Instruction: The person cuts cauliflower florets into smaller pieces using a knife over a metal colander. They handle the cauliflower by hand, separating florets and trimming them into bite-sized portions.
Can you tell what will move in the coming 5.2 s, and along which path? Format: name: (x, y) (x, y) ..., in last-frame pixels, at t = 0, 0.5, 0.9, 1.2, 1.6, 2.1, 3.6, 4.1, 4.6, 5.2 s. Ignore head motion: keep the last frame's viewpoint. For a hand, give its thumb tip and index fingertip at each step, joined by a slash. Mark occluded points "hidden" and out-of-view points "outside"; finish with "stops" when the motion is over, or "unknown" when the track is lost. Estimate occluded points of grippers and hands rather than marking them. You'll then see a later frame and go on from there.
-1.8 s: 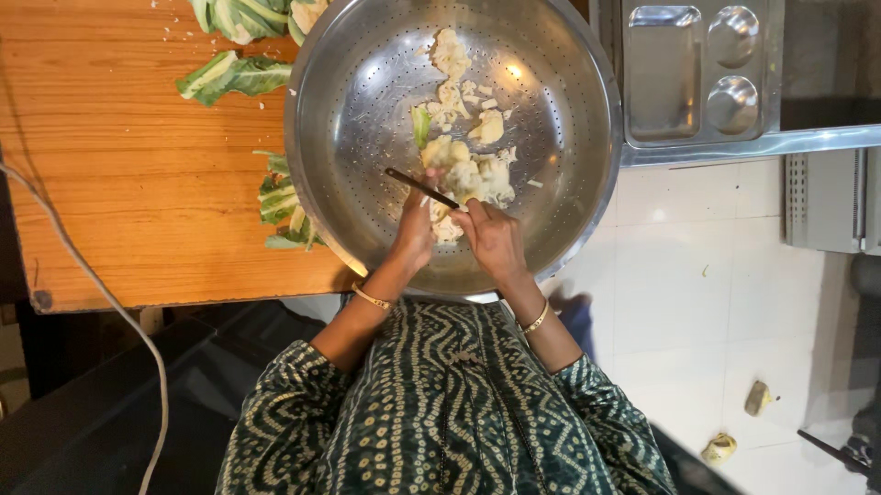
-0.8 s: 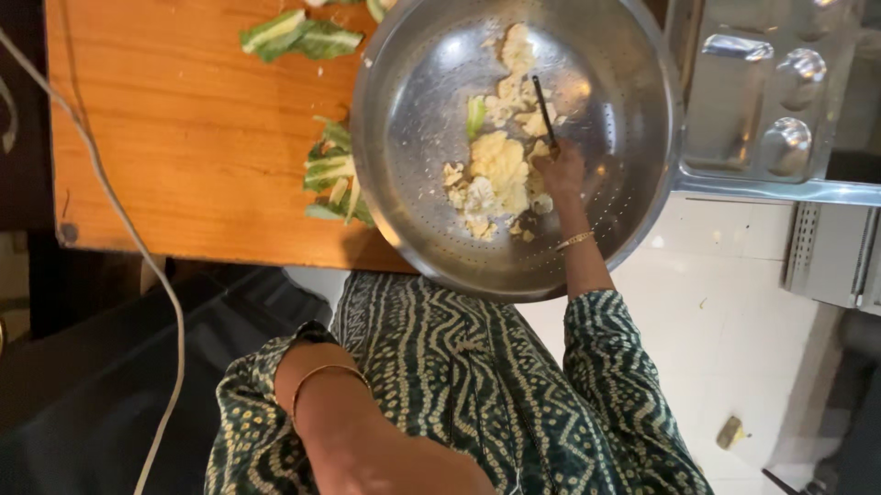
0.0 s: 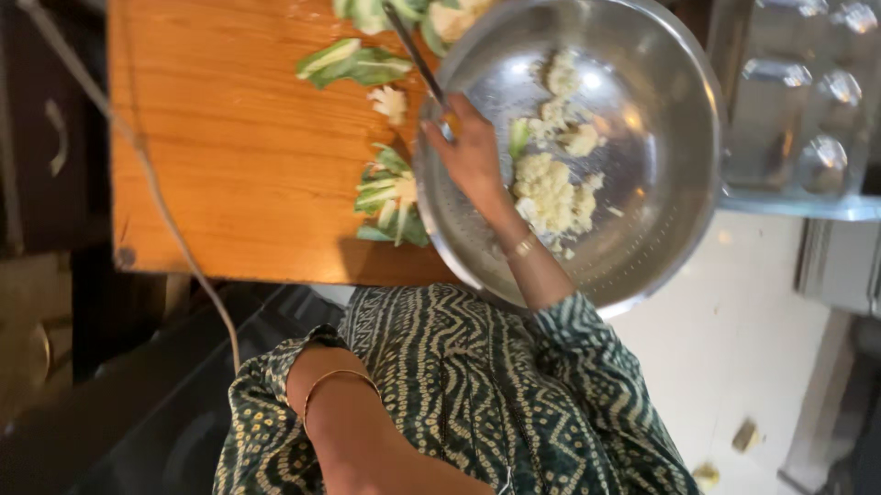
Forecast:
knife with dark blade and yellow handle: (421, 65) (663, 204) (587, 223) (563, 203) (583, 200) (566, 203) (580, 213) (573, 206) (547, 208) (542, 201)
medium cauliflower floret: (511, 223) (511, 223) (502, 233) (520, 230) (522, 227) (550, 229) (545, 214) (543, 214) (539, 227) (528, 224)
right hand: (432, 127)/(446, 107) (644, 234)/(633, 232) (587, 253)/(571, 252) (544, 244)/(549, 239) (561, 247)/(562, 234) (534, 255)/(567, 241) (609, 244)/(599, 246) (582, 243)/(582, 241) (536, 242)/(548, 248) (525, 240)/(546, 241)

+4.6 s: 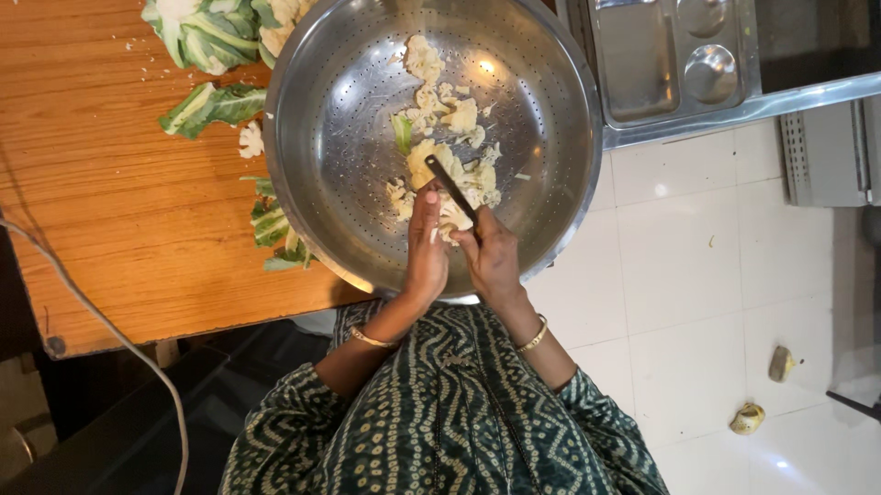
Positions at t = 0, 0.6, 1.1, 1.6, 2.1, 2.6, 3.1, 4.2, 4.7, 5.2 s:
knife with dark blade and yellow handle: (457, 195) (449, 189) (399, 216) (547, 188) (521, 180) (450, 177) (463, 163) (454, 190) (452, 185) (441, 202)
large cauliflower chunk: (435, 165) (435, 165) (435, 165) (445, 168) (467, 169) (434, 192) (409, 161) stops
medium cauliflower floret: (452, 216) (445, 215) (425, 222) hidden hidden hidden hidden hidden hidden hidden
cauliflower floret with long stalk: hidden hidden hidden hidden hidden hidden (419, 212) (452, 221) (449, 219) (442, 215)
left hand: (427, 196)/(446, 182) (426, 207)/(440, 191) (396, 211)/(426, 206) (482, 186)/(492, 172) (454, 182)/(447, 143) (411, 215)/(405, 190) (406, 207)/(412, 189) (421, 189)/(462, 187) (417, 194)/(458, 187) (413, 194)/(449, 201)
right hand: (452, 232)/(472, 233) (441, 233)/(467, 227) (434, 234)/(436, 261) (535, 221)/(553, 214) (528, 222)/(521, 221) (438, 224)/(451, 206) (452, 212)/(470, 191) (470, 225)/(469, 244) (463, 221)/(459, 247) (461, 219)/(458, 247)

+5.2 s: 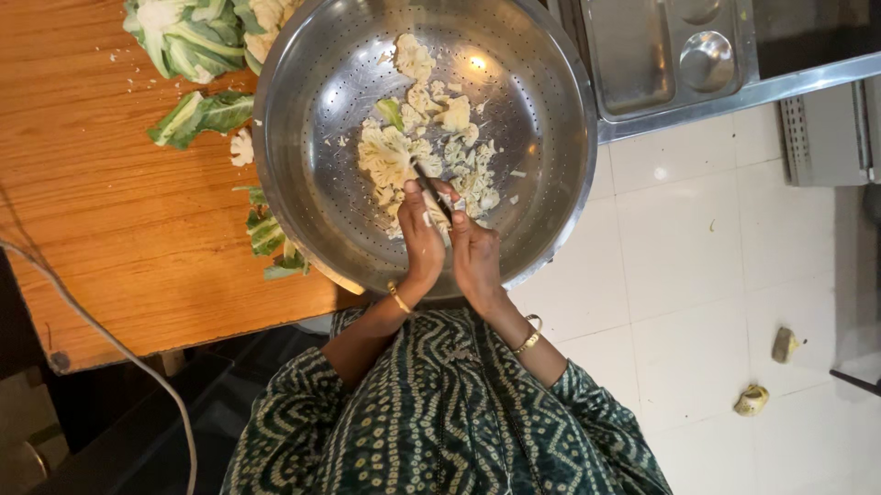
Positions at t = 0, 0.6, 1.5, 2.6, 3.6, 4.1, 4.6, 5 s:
knife with dark blade and yellow handle: (436, 197) (395, 222) (498, 180) (473, 168) (433, 170) (442, 163) (465, 165) (455, 178)
large cauliflower chunk: (391, 157) (391, 157) (423, 163) (466, 196) (443, 182) (435, 171) (434, 179) (445, 195)
cauliflower floret with long stalk: (438, 210) (412, 221) hidden hidden hidden hidden hidden hidden
left hand: (407, 190)/(445, 196) (379, 202)/(419, 214) (417, 174)/(389, 143) (413, 179)/(434, 166) (400, 180)/(421, 158) (427, 181)/(420, 157) (425, 181)/(426, 161) (450, 192)/(454, 180)
right hand: (457, 214)/(455, 242) (428, 230)/(431, 259) (503, 212)/(499, 209) (451, 235)/(482, 193) (449, 207)/(449, 214) (457, 196)/(454, 240) (466, 197)/(464, 223) (480, 198)/(471, 223)

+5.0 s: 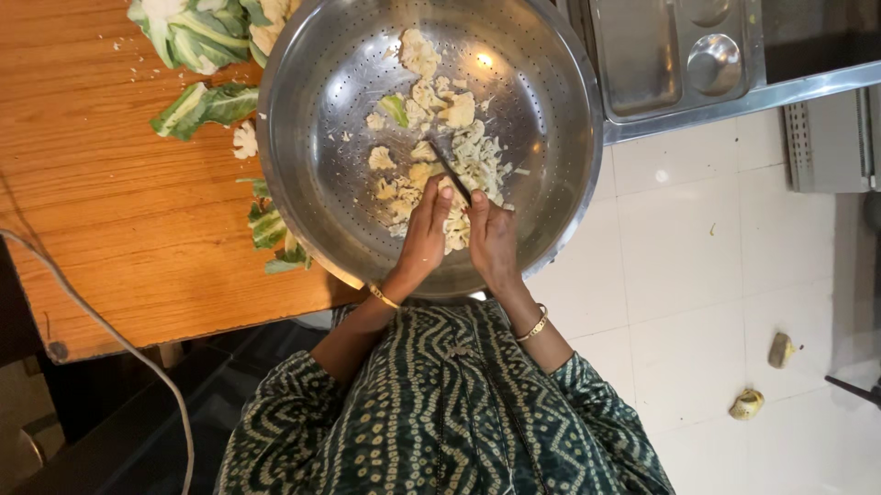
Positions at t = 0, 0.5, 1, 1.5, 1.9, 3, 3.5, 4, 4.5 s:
knife with dark blade and yellow handle: (453, 176) (477, 168) (550, 149) (534, 159) (477, 139) (504, 172) (474, 208) (456, 231) (503, 212)
branched cauliflower floret: hidden hidden hidden (436, 162) (457, 191) (469, 224) (475, 240) (480, 240) (508, 240)
left hand: (448, 190)/(452, 178) (425, 183)/(428, 162) (409, 212)/(406, 190) (439, 181)/(439, 148) (458, 205)/(452, 177) (455, 240)/(453, 208) (467, 261)/(474, 219) (467, 255)/(473, 228) (449, 234)/(443, 225)
right hand: (478, 195)/(469, 221) (458, 226)/(467, 207) (527, 199)/(533, 191) (520, 198)/(524, 189) (468, 200)/(484, 180) (482, 223)/(487, 220) (460, 258)/(486, 234) (465, 254)/(484, 243) (486, 244)/(503, 234)

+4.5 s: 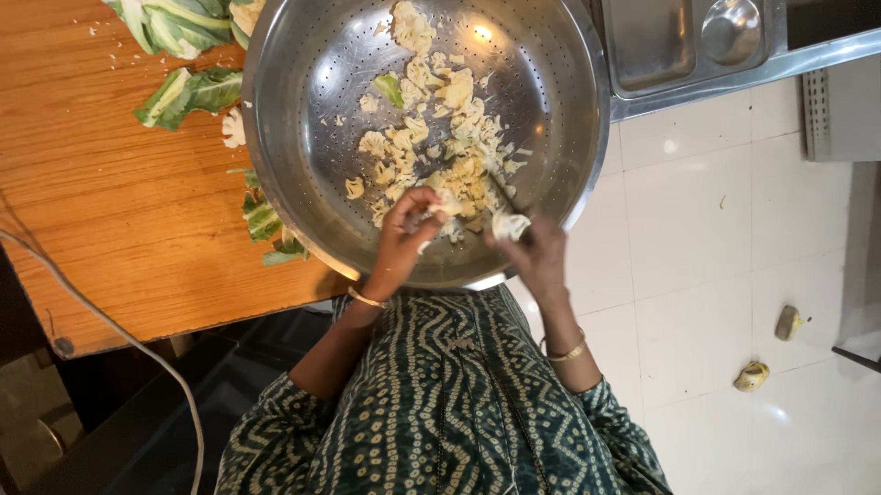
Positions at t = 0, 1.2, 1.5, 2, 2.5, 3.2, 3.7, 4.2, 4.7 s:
knife with dark blade and yellow handle: (504, 197) (506, 146) (477, 143) (456, 172) (434, 195) (538, 163) (474, 166) (438, 162) (486, 167)
cauliflower floret with white stems: hidden (456, 156) (452, 177) (460, 207) (461, 216) (508, 186) (479, 192) (452, 198) (477, 202)
left hand: (448, 220)/(442, 211) (448, 168)/(452, 118) (439, 184)/(439, 137) (469, 232)/(475, 159) (422, 173)/(475, 195) (488, 182)/(497, 168) (422, 204)/(427, 193) (427, 192)/(431, 193) (453, 195)/(460, 184)
right hand: (486, 230)/(504, 219) (509, 195)/(503, 199) (459, 212)/(482, 208) (444, 246)/(475, 210) (460, 241)/(463, 254) (508, 214)/(525, 205) (490, 220)/(488, 201) (473, 205)/(466, 204) (489, 204)/(492, 187)

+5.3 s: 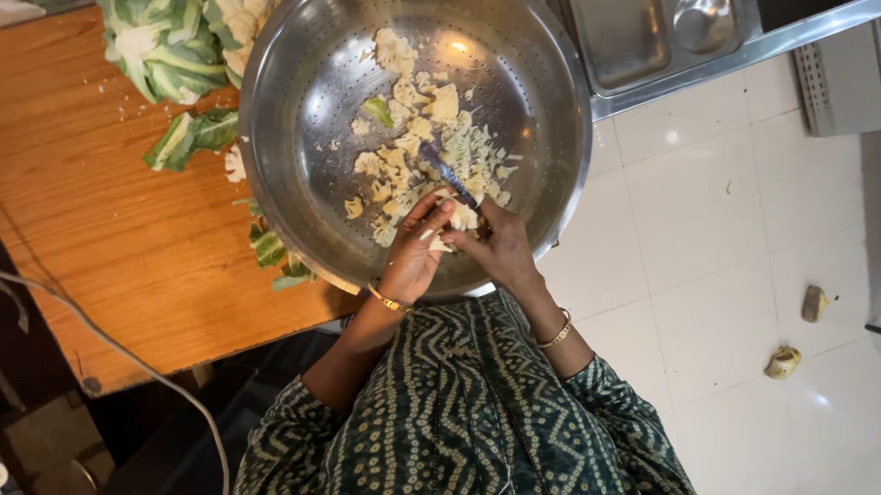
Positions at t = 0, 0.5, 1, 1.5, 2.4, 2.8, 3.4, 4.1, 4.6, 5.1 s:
knife with dark blade and yellow handle: (454, 182) (452, 180) (433, 218) (441, 222) (439, 218) (455, 193) (441, 211) (444, 192) (477, 178) (463, 185)
cauliflower floret with white stems: (457, 216) (458, 219) (455, 214) (468, 220) (468, 222) (464, 221) (466, 221) (434, 225) (466, 212) (469, 219)
left hand: (444, 209)/(450, 189) (445, 208)/(451, 189) (434, 203)/(444, 194) (440, 216)/(449, 201) (445, 213)/(452, 198) (448, 213)/(454, 202) (448, 218)/(454, 207) (425, 204)/(439, 180) (444, 218)/(459, 197) (448, 223)/(461, 212)
right hand: (450, 235)/(475, 228) (444, 239)/(474, 227) (449, 235)/(459, 230) (448, 235)/(466, 225) (447, 239)/(465, 222) (447, 239)/(477, 228) (446, 237)/(468, 228) (445, 238)/(459, 215) (465, 223)/(470, 213) (462, 229)/(485, 228)

